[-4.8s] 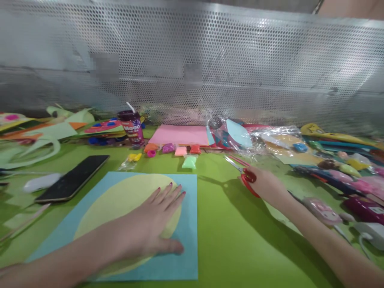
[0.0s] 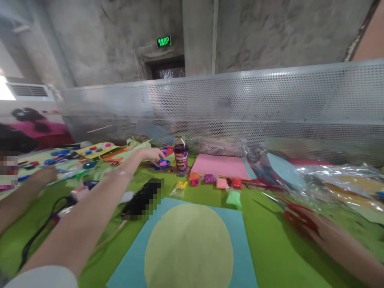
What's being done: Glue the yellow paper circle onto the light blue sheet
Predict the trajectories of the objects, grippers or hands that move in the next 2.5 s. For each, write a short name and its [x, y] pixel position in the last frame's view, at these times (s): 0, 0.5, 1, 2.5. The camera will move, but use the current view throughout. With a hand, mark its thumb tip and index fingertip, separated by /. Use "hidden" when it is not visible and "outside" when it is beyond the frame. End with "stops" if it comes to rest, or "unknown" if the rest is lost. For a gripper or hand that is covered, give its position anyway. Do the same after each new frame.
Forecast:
red-handled scissors: [293, 213] [293, 217] [295, 222] [264, 206]
blue bottle cap with pink top: [163, 163] [238, 219] [241, 212] [198, 200]
small blue bottle cap: hidden [246, 223] [258, 237] [258, 237]
large blue bottle cap: hidden [242, 226] [287, 273] [287, 273]
left hand: [167, 163]/[166, 164] [235, 218]/[241, 219] [247, 217]/[247, 213] [204, 200]/[200, 206]
right hand: [301, 221]/[291, 208] [301, 226]/[291, 214] [302, 230]/[291, 218] [264, 209]/[263, 202]

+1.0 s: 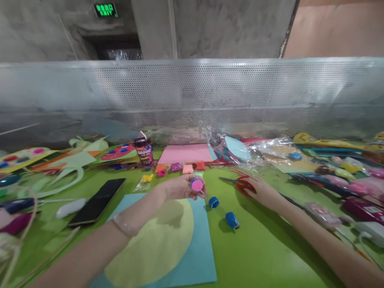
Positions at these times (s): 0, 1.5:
red-handled scissors: [241, 184] [220, 178]
blue bottle cap with pink top: [197, 186] [156, 184]
left hand: [202, 188]/[203, 186] [161, 183]/[158, 190]
right hand: [245, 188]/[240, 182] [220, 180]/[220, 175]

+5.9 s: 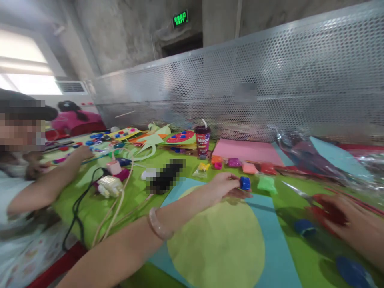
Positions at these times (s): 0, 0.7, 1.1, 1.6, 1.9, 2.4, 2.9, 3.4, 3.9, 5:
red-handled scissors: [321, 206] [316, 225] [312, 232] [308, 231] [313, 236] [313, 238] [312, 236] [314, 236] [316, 240] [336, 209]
blue bottle cap with pink top: [245, 184] [254, 196] [258, 205] [259, 204] [264, 209] [265, 213] [263, 212] [260, 211] [262, 213] [255, 202]
left hand: [243, 184]/[243, 182] [256, 195]/[254, 193] [261, 202]/[256, 203] [261, 202]/[257, 204] [262, 206]/[260, 208] [265, 211]/[261, 211] [261, 209]/[257, 210] [260, 208]/[255, 210] [262, 210]/[257, 211] [259, 201]/[261, 201]
right hand: [311, 207]/[317, 203] [325, 229]/[319, 222] [321, 237]/[315, 232] [323, 239]/[319, 239] [328, 247]/[323, 248] [328, 248]/[315, 246] [332, 247]/[324, 247] [349, 252]/[325, 246] [347, 253]/[329, 255] [344, 216]/[334, 210]

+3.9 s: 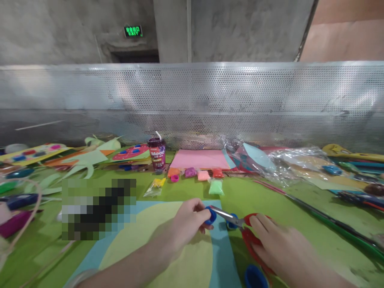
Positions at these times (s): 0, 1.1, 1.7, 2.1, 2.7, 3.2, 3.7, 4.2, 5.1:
red-handled scissors: [245, 225] [254, 195] [250, 213] [248, 218] [247, 219] [248, 221] [249, 227] [249, 220] [253, 222]
blue bottle cap with pink top: [209, 215] [203, 206] [211, 209] [213, 210] [213, 208] stops
left hand: [209, 212]/[205, 215] [206, 205]/[209, 204] [217, 216]/[219, 203] [218, 213]/[218, 200] [218, 215]/[215, 204] [220, 217]/[212, 206] [218, 215]/[212, 207] [222, 216]/[211, 207] [221, 214]/[214, 209]
right hand: [260, 228]/[253, 235] [259, 199]/[254, 196] [255, 216]/[251, 212] [256, 220]/[254, 222] [255, 223]/[252, 223] [258, 224]/[253, 226] [255, 227]/[251, 232] [257, 219]/[255, 219] [263, 226]/[256, 223]

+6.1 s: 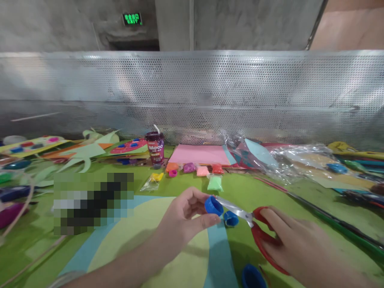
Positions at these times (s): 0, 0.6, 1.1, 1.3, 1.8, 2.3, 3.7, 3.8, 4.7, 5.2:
red-handled scissors: [254, 222] [255, 223] [255, 225] [255, 227] [253, 223] [255, 224] [255, 227] [256, 228] [257, 231] [256, 214]
left hand: [222, 217]/[209, 205] [221, 209]/[213, 206] [219, 210]/[214, 205] [219, 210]/[214, 205] [222, 216]/[211, 206] [222, 217]/[210, 208] [220, 212]/[211, 208] [220, 212]/[212, 208] [217, 211]/[212, 203] [208, 203]/[212, 199]
right hand: [261, 222]/[257, 220] [272, 230]/[263, 231] [263, 225]/[256, 229] [265, 229]/[259, 238] [263, 227]/[258, 225] [266, 228]/[260, 230] [268, 228]/[257, 227] [266, 230]/[256, 229] [264, 234]/[265, 245] [261, 218]/[255, 207]

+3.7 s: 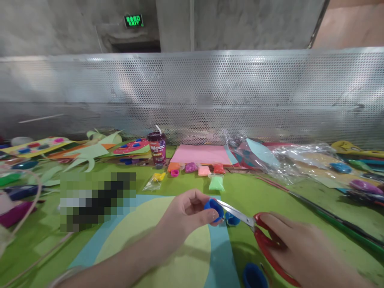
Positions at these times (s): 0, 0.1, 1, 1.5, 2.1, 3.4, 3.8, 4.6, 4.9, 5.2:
red-handled scissors: [256, 226] [257, 226] [258, 230] [256, 213] [255, 228] [261, 199] [265, 200] stops
blue bottle cap with pink top: [214, 210] [214, 210] [214, 208] [208, 205] [209, 215] [199, 200] [199, 199] [221, 215] [238, 208] [241, 213]
green and black utility knife: [337, 222] [337, 222] [337, 222] [337, 222] [337, 222] [337, 222] [337, 222] [294, 223] [279, 224] [263, 224]
left hand: [221, 210]/[212, 207] [221, 210]/[213, 206] [218, 209]/[213, 202] [209, 202]/[214, 198] [210, 210]/[214, 195] [202, 199]/[203, 197] [201, 201]/[207, 190] [224, 222]/[222, 210] [245, 220]/[232, 200] [254, 225]/[236, 203]
right hand: [269, 227]/[258, 226] [267, 229]/[257, 228] [265, 233]/[266, 244] [262, 218]/[256, 206] [265, 229]/[259, 229] [265, 207]/[260, 200] [287, 190]/[286, 197] [282, 186]/[276, 189] [271, 204]/[263, 217] [271, 215]/[267, 236]

